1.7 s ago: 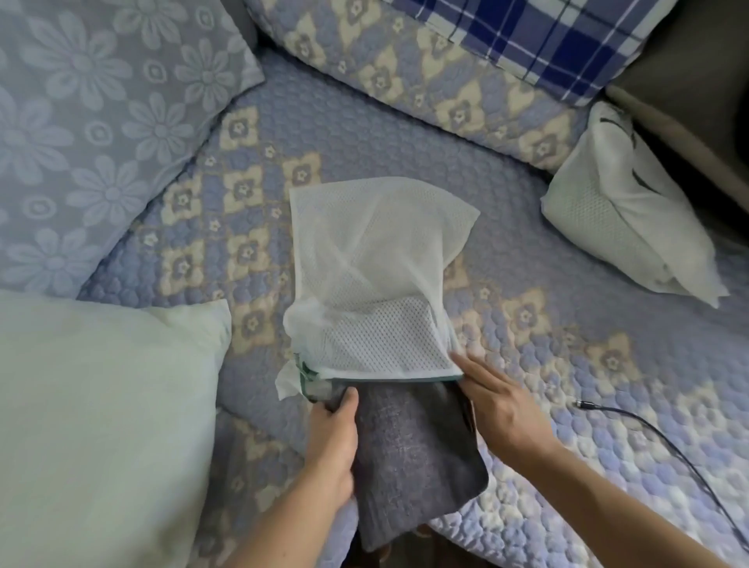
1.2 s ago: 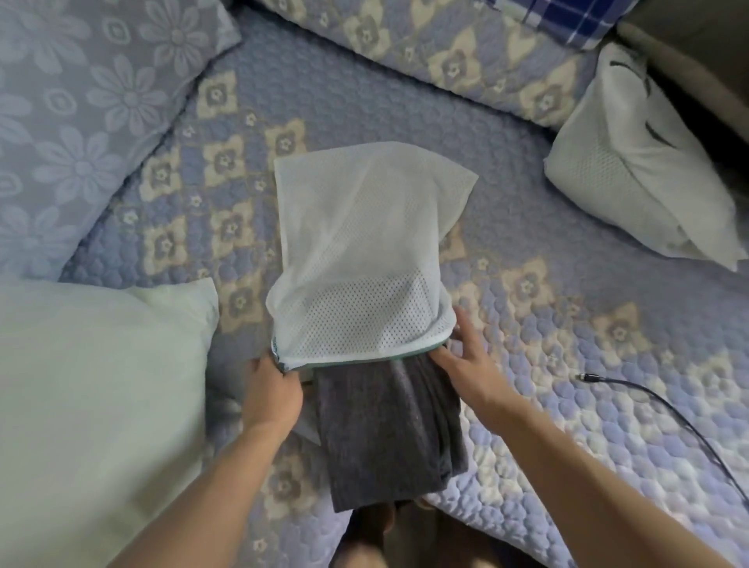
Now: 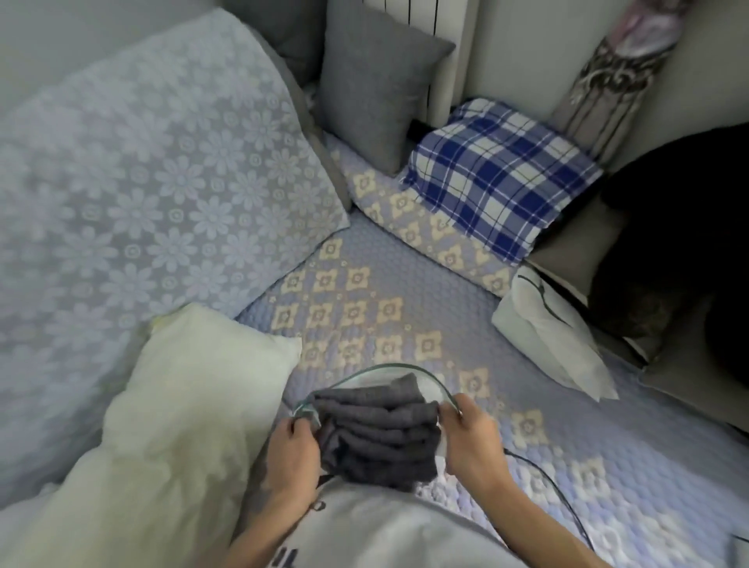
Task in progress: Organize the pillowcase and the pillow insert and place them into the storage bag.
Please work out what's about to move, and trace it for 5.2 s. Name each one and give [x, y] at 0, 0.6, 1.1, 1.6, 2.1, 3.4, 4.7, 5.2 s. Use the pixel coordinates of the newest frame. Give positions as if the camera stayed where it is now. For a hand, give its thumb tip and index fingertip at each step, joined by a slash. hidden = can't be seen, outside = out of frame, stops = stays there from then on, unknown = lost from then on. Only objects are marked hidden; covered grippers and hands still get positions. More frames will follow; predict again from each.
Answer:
white mesh laundry bag with green zipper: [380, 384] [420, 308] [411, 379] [408, 372] [402, 374] [401, 378] outside outside
folded dark gray cloth: [377, 433] [406, 282] [391, 361] [391, 361] [391, 361] [391, 361] hidden hidden
white mesh laundry bag with pale contents: [550, 334] [550, 334] [550, 334] [550, 334] [550, 334] [539, 323] [38, 559] outside
left hand: [308, 421]/[319, 428] [323, 318]/[306, 321] [359, 485]/[362, 490] [377, 450]/[380, 451] [371, 439]/[371, 444] [365, 426]/[367, 429] outside unknown
right hand: [448, 407]/[450, 429] [520, 288]/[525, 278] [491, 474]/[489, 465] [376, 463]/[377, 455] [382, 441]/[376, 442] [556, 359]/[566, 357] outside unknown

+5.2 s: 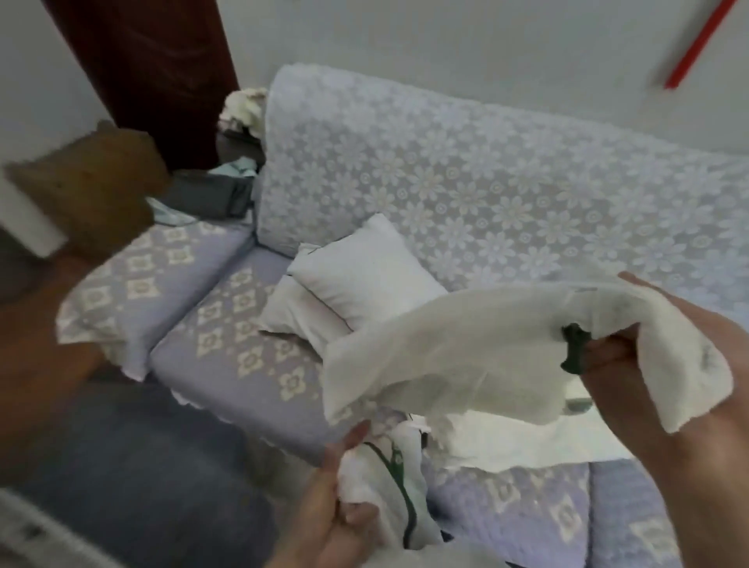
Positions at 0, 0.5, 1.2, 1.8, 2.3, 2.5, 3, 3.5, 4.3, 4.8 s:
white mesh laundry bag with green zipper: [425, 498] [203, 416] outside outside outside outside outside outside outside outside
white mesh laundry bag with pale contents: [599, 410] [313, 339] outside outside outside outside outside outside outside outside

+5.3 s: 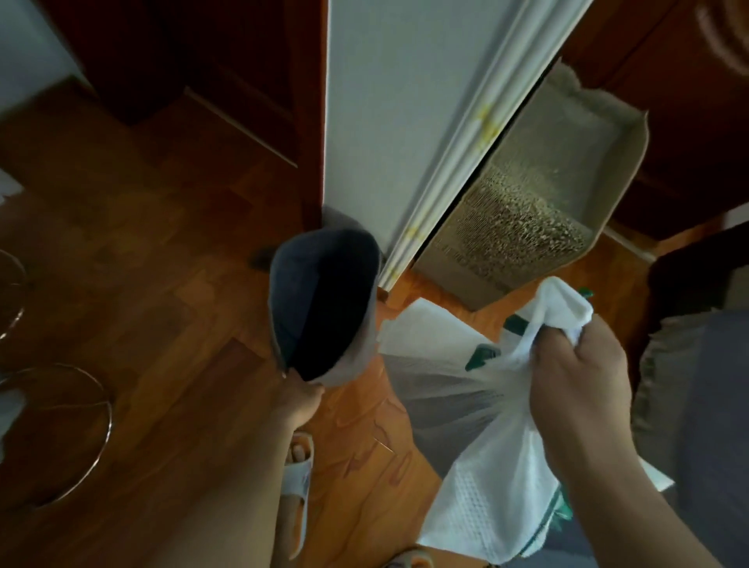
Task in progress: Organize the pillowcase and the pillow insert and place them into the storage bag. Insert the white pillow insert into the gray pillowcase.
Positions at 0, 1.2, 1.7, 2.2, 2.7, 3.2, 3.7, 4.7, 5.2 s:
white mesh laundry bag with green zipper: [442, 381] hidden hidden [284, 336] [304, 326] [285, 345] [285, 345] hidden hidden
white mesh laundry bag with pale contents: [497, 486] hidden hidden [292, 397] [301, 353] [308, 348] [308, 348] hidden hidden
gray fabric storage basket: [324, 307] hidden hidden [152, 281] [152, 281] [244, 310] [297, 315] hidden hidden

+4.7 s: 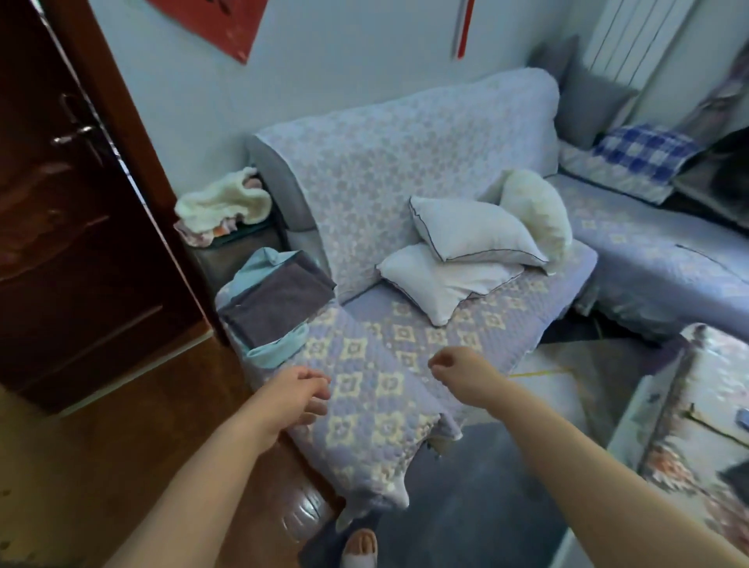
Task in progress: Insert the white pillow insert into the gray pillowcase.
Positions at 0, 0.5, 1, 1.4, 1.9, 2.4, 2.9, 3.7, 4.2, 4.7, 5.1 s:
gray zippered pillowcase: [277, 301] [277, 301] [277, 301] [277, 301] [279, 296] [367, 223] [481, 215] [467, 205] [519, 193] [524, 218] [501, 235]
left hand: [321, 384]/[328, 384] [443, 278]/[447, 282] [454, 270]/[456, 268] [367, 292]/[352, 284] [319, 264]/[317, 278] [376, 166]/[396, 163] [477, 165]/[480, 182] [495, 133]/[490, 140] [584, 88]/[540, 109] [544, 189]/[536, 179] [498, 227]/[497, 222]
right hand: [435, 368]/[431, 372] [504, 289]/[500, 294] [483, 239]/[484, 246] [412, 240]/[410, 247] [415, 246]/[416, 254] [434, 193]/[425, 194] [503, 171]/[510, 168] [554, 204]/[548, 210] [560, 153]/[539, 165] [565, 191]/[533, 184] [541, 164]/[539, 168]

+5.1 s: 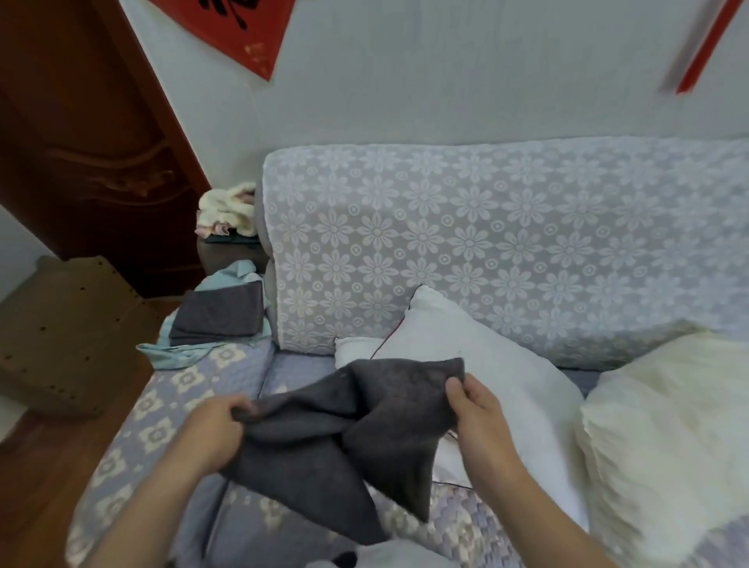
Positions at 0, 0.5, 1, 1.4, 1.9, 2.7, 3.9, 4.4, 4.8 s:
gray zippered pillowcase: [345, 433] [430, 466] [470, 430] [432, 432] [424, 446] [425, 424] [366, 491] [441, 468] [433, 468]
white pillow insert with dark piping: [491, 386] [491, 386] [491, 386] [491, 386] [491, 386] [491, 386] [491, 386] [491, 386] [468, 394]
left hand: [230, 426]/[258, 417] [407, 420]/[414, 387] [427, 434]/[421, 416] [409, 347]/[414, 336] [419, 371]/[415, 375] [371, 380]/[371, 400] [385, 434]/[378, 457] [448, 432]/[428, 453] [402, 460]/[403, 477]
right hand: [446, 379]/[426, 384] [420, 371]/[409, 387] [507, 288]/[495, 308] [448, 332]/[434, 353] [428, 352]/[419, 354] [467, 311]/[461, 318] [522, 483]/[527, 479] [559, 402]/[563, 393] [487, 336]/[503, 323]

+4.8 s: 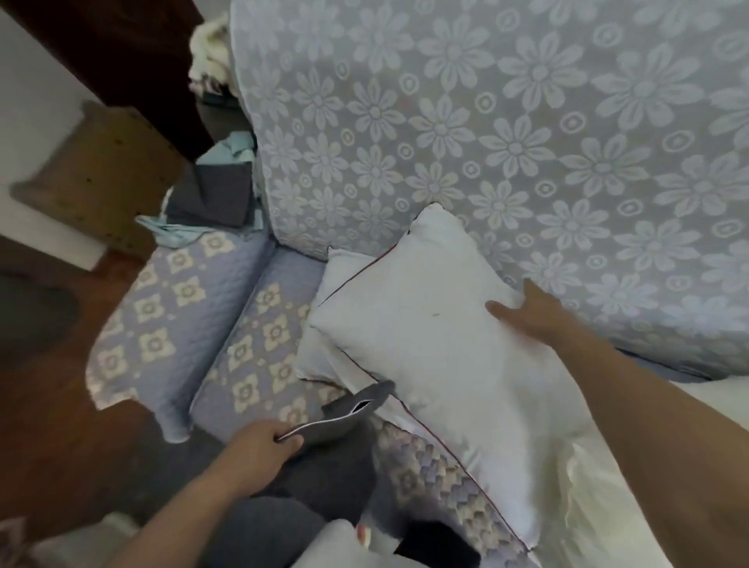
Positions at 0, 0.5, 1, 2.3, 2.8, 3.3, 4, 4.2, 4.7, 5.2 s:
gray zippered pillowcase: [322, 463] [147, 430] [120, 323] [143, 251] [359, 320] [341, 326] [280, 303] [243, 301] [49, 271] [105, 306]
white pillow insert with dark piping: [451, 357] [392, 351] [363, 347] outside stops
left hand: [299, 435]/[288, 459] [60, 371]/[74, 385] [40, 243]/[43, 246] [91, 192]/[112, 201] [234, 330]/[239, 318] [229, 352]/[226, 311] [193, 254]/[204, 258] [176, 267]/[175, 279] [116, 141]/[123, 141] [94, 232]/[101, 199]
right hand: [484, 303]/[526, 283] [416, 290]/[424, 291] [401, 380]/[399, 388] unknown

